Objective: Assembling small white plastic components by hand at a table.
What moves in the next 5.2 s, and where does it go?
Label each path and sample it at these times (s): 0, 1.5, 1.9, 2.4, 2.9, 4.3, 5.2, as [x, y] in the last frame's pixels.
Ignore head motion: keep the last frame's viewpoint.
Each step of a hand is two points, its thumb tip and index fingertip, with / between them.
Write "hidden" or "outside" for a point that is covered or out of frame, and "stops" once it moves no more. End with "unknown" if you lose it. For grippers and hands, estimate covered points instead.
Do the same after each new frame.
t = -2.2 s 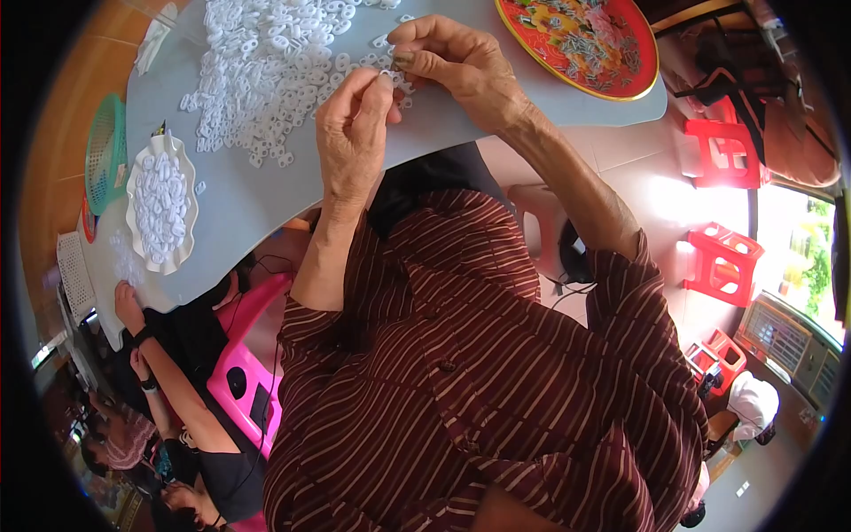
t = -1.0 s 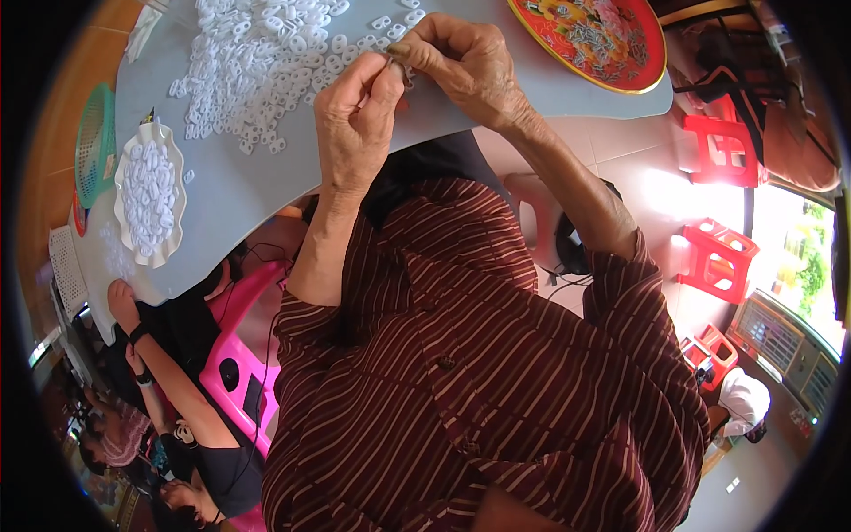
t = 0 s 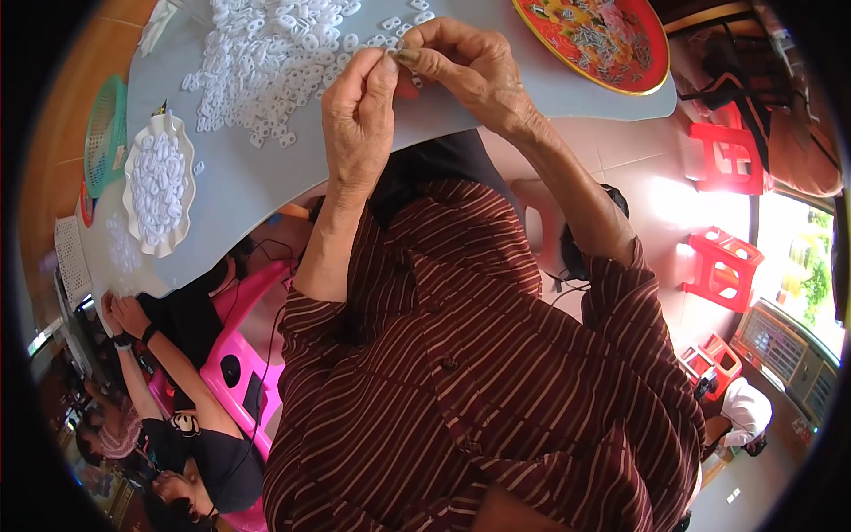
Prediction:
white plastic clip half: [394, 55] [406, 47] [405, 41] [411, 48] [411, 48] [410, 49] [413, 55]
white plastic clip half: hidden [392, 42] [386, 36] [405, 39] [410, 34] [406, 37] [413, 49]
left hand: [394, 58]/[400, 61] [382, 42]/[388, 28] [376, 41]/[381, 25] [396, 43]/[399, 27] [401, 36]/[400, 45] [392, 32]/[394, 49] [390, 49]/[390, 59]
right hand: [406, 56]/[403, 57] [423, 45]/[408, 36] [422, 47]/[410, 34] [423, 48]/[415, 33] [424, 42]/[418, 26] [410, 63]/[406, 30] [401, 69]/[411, 47]

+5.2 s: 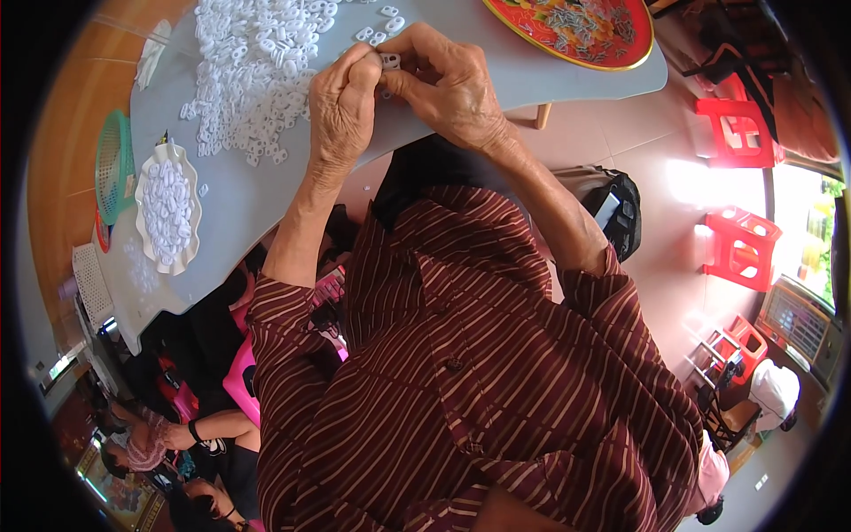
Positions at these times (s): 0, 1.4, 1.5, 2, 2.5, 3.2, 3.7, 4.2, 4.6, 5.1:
white plastic clip half: hidden hidden hidden hidden hidden hidden [353, 42] [367, 37] [386, 38] [369, 37]
left hand: [368, 60]/[370, 70] [282, 96]/[306, 121] [283, 82]/[308, 106] [266, 93]/[299, 109] [284, 89]/[313, 108] [310, 73]/[337, 93] [344, 44]/[354, 47] [362, 36]/[373, 38] [374, 38]/[389, 40] [362, 38]/[371, 42]
right hand: [380, 79]/[387, 56] outside outside [362, 56]/[355, 52] [358, 36]/[365, 34] [362, 46]/[360, 40] [362, 32]/[352, 31] [383, 24]/[380, 29] [392, 24]/[389, 28] [381, 31]/[373, 39]

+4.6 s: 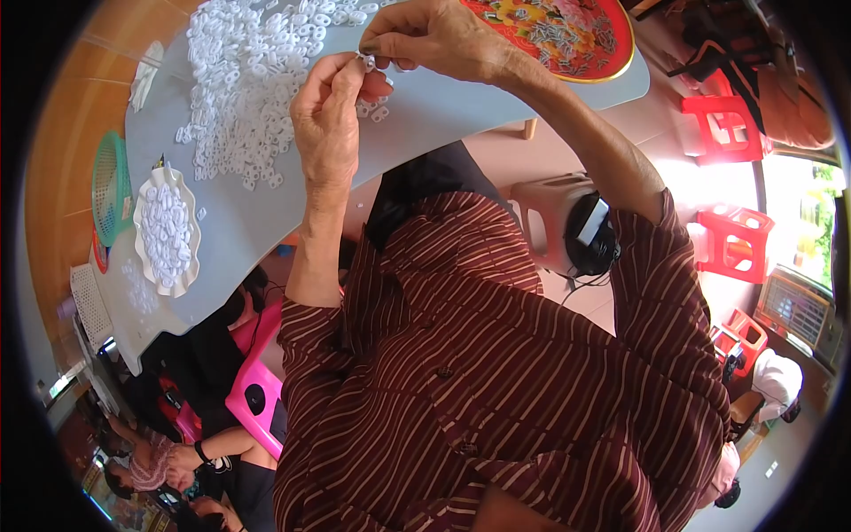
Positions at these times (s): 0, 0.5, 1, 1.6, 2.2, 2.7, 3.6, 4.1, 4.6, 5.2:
white plastic clip half: [368, 61] [351, 62] [393, 63] [382, 111] [364, 112] [355, 103] [372, 112] [374, 113] [384, 102] [374, 98]
left hand: [356, 62]/[371, 63] [344, 64]/[354, 66] [386, 65]/[394, 67] [372, 109]/[379, 113] [356, 108]/[370, 110] [343, 105]/[357, 102] [363, 109]/[372, 115] [365, 113]/[372, 114] [370, 104]/[375, 107] [364, 100]/[374, 102]
right hand: [373, 47]/[371, 51] [363, 55]/[356, 63] outside outside [370, 28]/[368, 26] [396, 43]/[392, 42] [528, 2]/outside outside [478, 22]/[491, 17] [381, 80]/[376, 81]

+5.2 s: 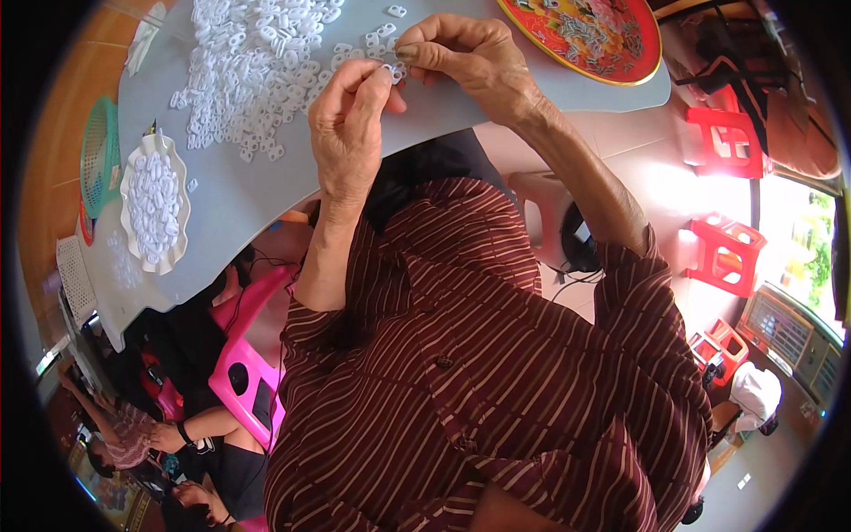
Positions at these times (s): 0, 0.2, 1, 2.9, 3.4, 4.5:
white plastic clip half: [395, 72] [398, 64] [405, 54] [388, 61] hidden [410, 49]
left hand: [384, 73]/[393, 77] [394, 63]/[400, 64] [401, 54]/[410, 59] [392, 65]/[402, 65] [386, 39]/[387, 31] [384, 33]/[401, 45]
right hand: [405, 54]/[398, 55] [406, 47]/[398, 37] [418, 36]/[410, 23] [402, 54]/[397, 59] [463, 33]/[452, 34] [421, 54]/[414, 38]

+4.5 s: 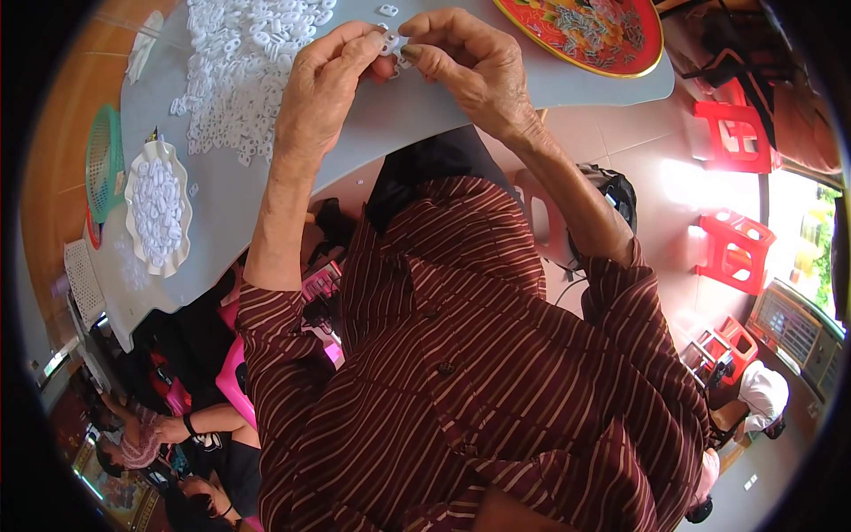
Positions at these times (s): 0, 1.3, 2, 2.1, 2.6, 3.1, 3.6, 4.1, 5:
white plastic clip half: [402, 49] [406, 64] [405, 66] [405, 66] [398, 72] [396, 78] [399, 76] [398, 67] [396, 75]
white plastic clip half: [390, 43] [400, 54] [400, 55] [402, 55] [397, 60] [394, 63] [396, 64] [397, 61] [395, 69]
left hand: [374, 34]/[393, 46] [382, 48]/[382, 62] [386, 52]/[383, 68] [385, 51]/[385, 65] [380, 52]/[381, 65] [377, 54]/[376, 63] [377, 55]/[377, 65] stops
right hand: [412, 53]/[405, 37] [398, 82]/[396, 44] [407, 76]/[393, 47] [407, 78]/[393, 45] [400, 86]/[388, 48] [387, 98]/[389, 57] [390, 95]/[387, 61] [398, 76]/[387, 53] [388, 91]/[390, 64]

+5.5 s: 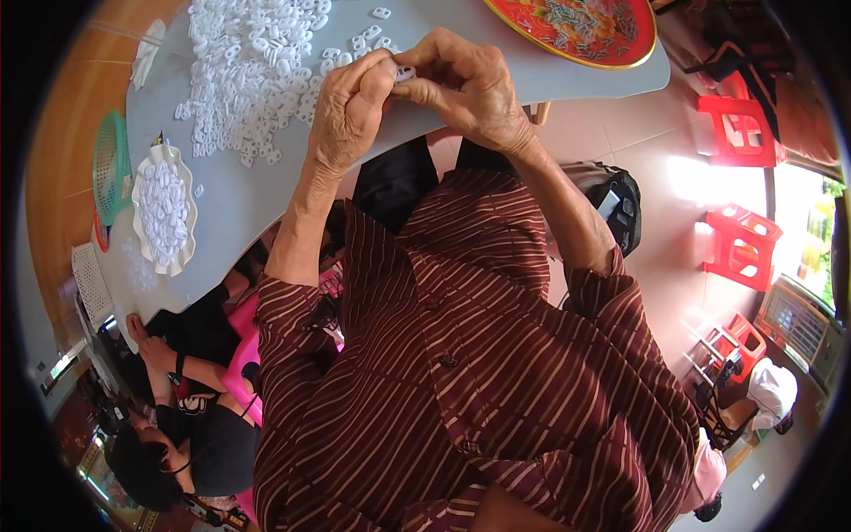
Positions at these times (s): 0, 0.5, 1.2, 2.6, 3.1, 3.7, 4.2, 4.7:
left hand: [385, 60]/[383, 74] [380, 52]/[382, 65] [386, 69]/[394, 85] [330, 46]/[363, 67] [329, 42]/[353, 53] [347, 35]/[350, 28] [345, 38]/[375, 37] [342, 43]/[359, 32]
right hand: [395, 90]/[407, 68] [403, 66]/[398, 59] outside [370, 4]/[367, 4] outside [361, 19]/[362, 28] [368, 25]/[358, 18] [376, 34]/[366, 25]

